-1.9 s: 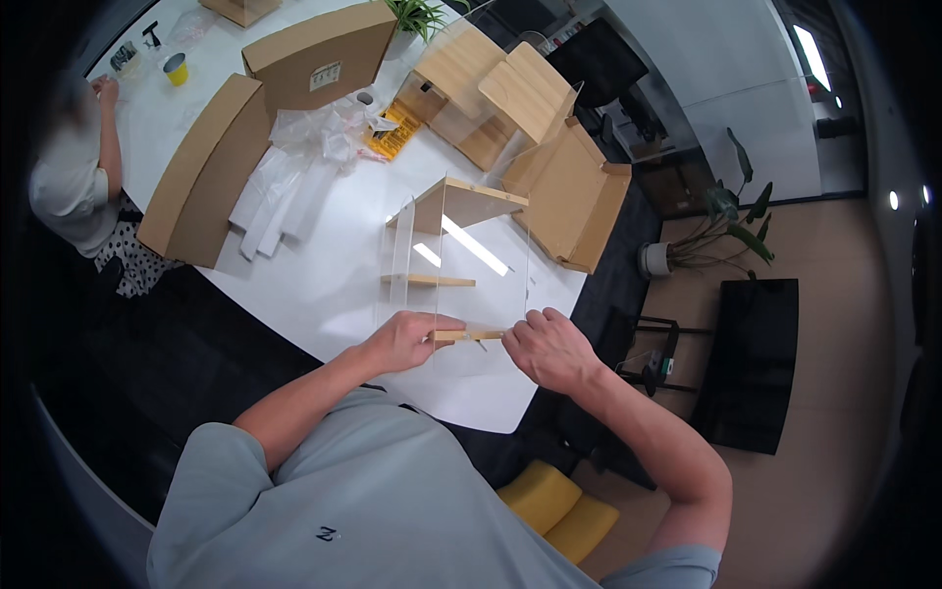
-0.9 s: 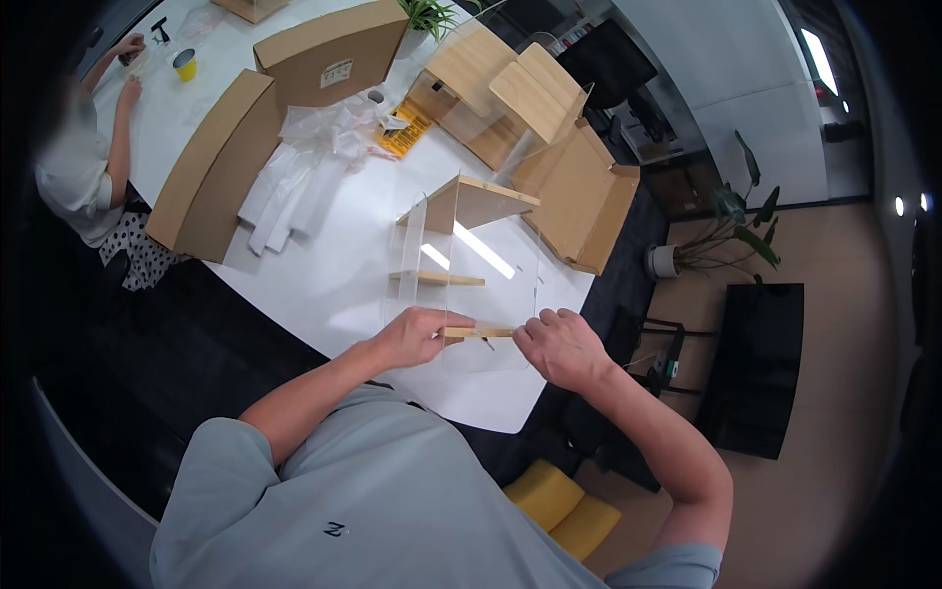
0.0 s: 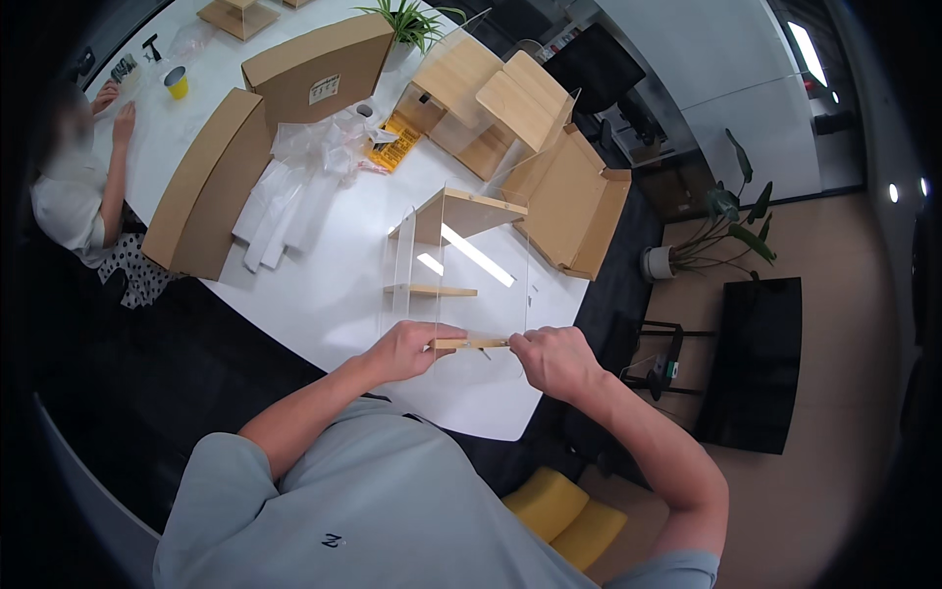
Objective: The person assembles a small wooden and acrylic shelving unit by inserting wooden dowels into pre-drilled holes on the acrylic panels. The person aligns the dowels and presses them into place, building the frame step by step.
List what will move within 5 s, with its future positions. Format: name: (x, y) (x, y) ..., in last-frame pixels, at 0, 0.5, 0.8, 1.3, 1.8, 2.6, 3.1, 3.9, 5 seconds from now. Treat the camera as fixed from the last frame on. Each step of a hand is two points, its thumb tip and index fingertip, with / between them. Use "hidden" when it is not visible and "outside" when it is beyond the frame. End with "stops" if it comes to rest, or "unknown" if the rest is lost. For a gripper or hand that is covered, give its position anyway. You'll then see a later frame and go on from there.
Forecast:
small screwdriver: (509, 343) (511, 344) (514, 344) (507, 344) (518, 338) (498, 337) (484, 339) (504, 343) (501, 344)
left hand: (450, 352)/(466, 335) (451, 350)/(467, 332) (450, 351)/(467, 334) (450, 352)/(466, 336) (455, 351)/(472, 332) (466, 347)/(477, 331) stops
right hand: (523, 353)/(525, 352) (512, 347)/(515, 357) (522, 349)/(527, 350) (520, 353)/(526, 349) (519, 342)/(528, 352) (511, 347)/(513, 346) (504, 346)/(508, 346) (506, 345)/(504, 357) (516, 353)/(519, 353)

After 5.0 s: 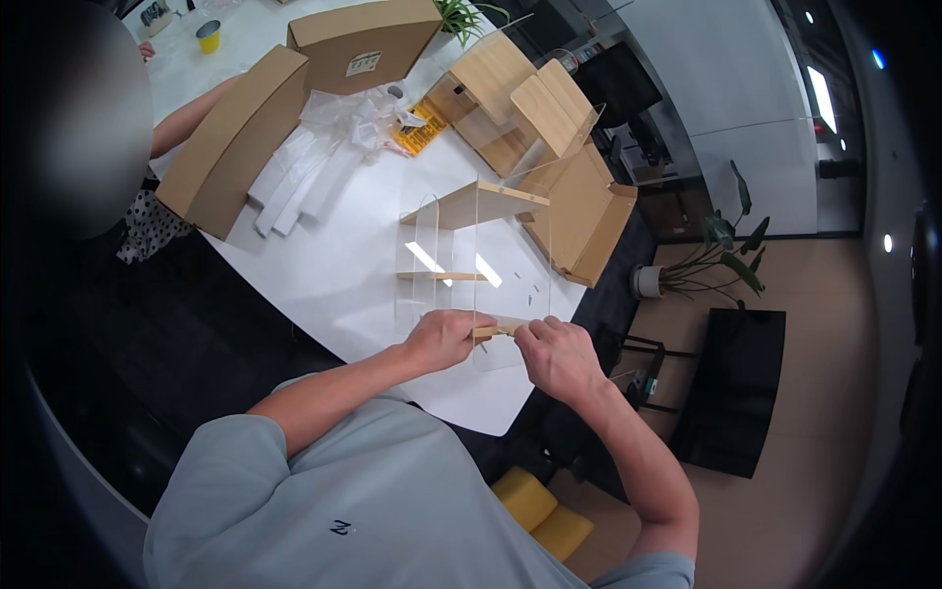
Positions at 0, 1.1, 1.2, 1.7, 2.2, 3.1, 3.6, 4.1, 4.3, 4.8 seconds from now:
right hand: (527, 344)/(530, 344) (526, 333)/(529, 333) (528, 335)/(529, 334) (522, 342)/(523, 336) (508, 331)/(513, 344) (509, 334)/(508, 350) (518, 339)/(520, 339) (517, 340)/(520, 337) (516, 344)/(521, 341) (519, 334)/(523, 340)

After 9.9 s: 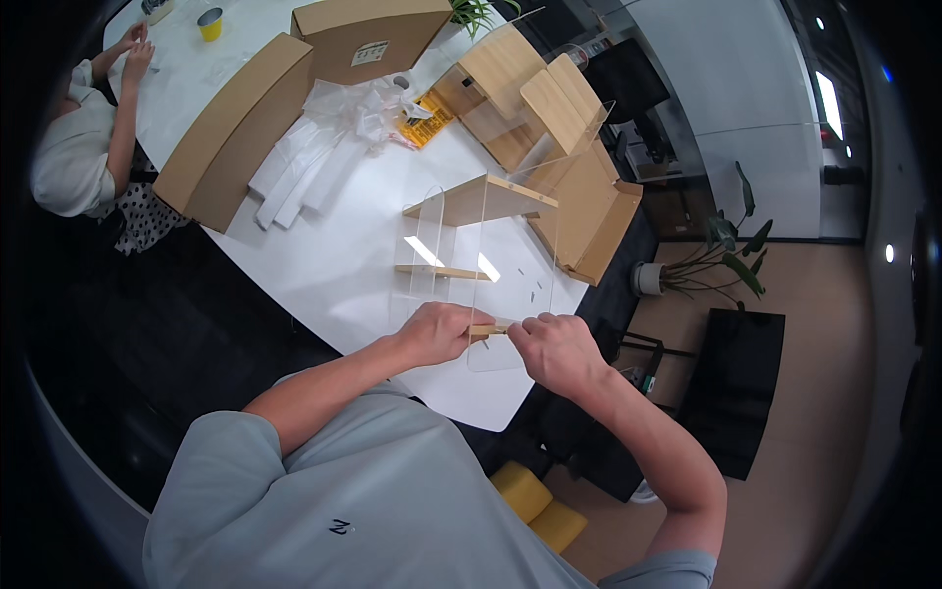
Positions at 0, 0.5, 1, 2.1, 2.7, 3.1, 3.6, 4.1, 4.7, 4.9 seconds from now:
right hand: (525, 344)/(528, 341) (510, 334)/(513, 349) (524, 343)/(528, 341) (527, 343)/(531, 340) (521, 347)/(527, 343) (508, 342)/(501, 353) (529, 339)/(532, 338) (514, 332)/(521, 335) (524, 335)/(526, 331) (526, 334)/(527, 331)

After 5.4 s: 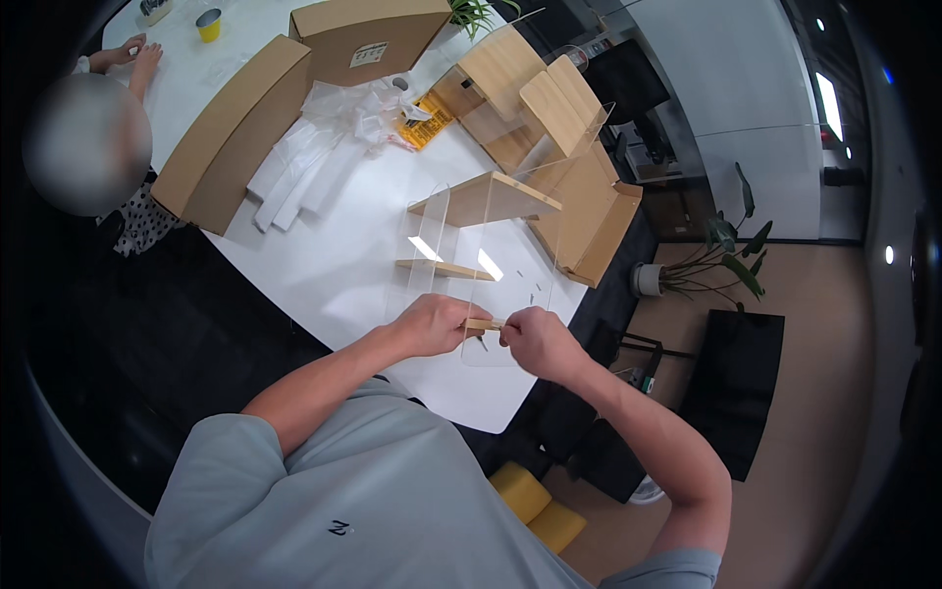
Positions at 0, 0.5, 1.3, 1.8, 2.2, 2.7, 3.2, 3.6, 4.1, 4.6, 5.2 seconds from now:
right hand: (508, 335)/(513, 344) (528, 337)/(532, 338) (526, 338)/(529, 335) (519, 339)/(519, 331) (507, 330)/(507, 344) (522, 336)/(524, 334) (503, 331)/(507, 342) (520, 337)/(519, 335) (514, 338)/(519, 335) (517, 334)/(522, 338) (509, 338)/(515, 332)

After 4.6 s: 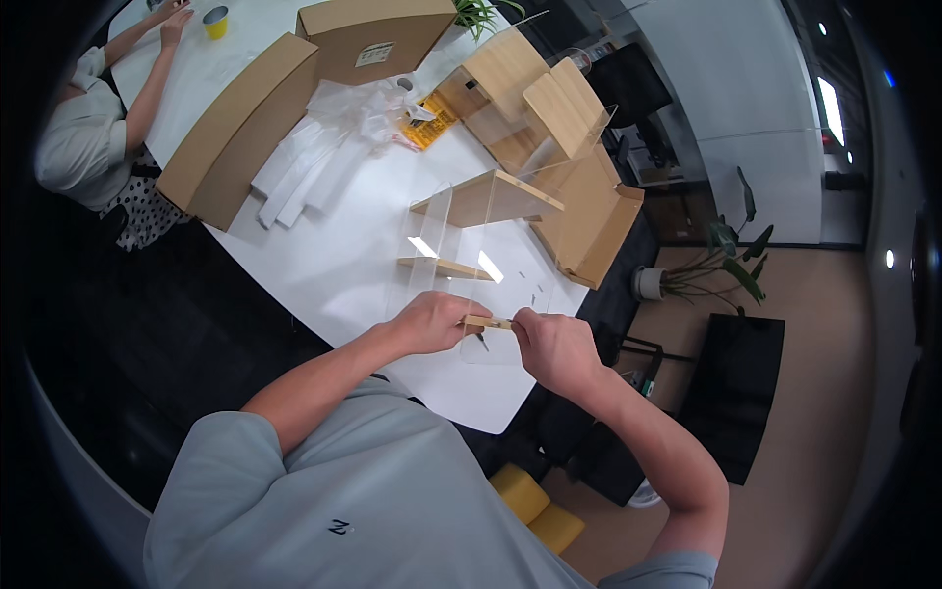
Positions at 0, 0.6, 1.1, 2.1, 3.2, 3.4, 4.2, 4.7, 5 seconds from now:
right hand: (519, 332)/(524, 336) (511, 336)/(517, 330) (519, 328)/(523, 333) (506, 329)/(505, 344) (504, 331)/(505, 345) (512, 329)/(516, 337) (503, 332)/(509, 342) (517, 336)/(519, 333) (506, 335)/(512, 335)

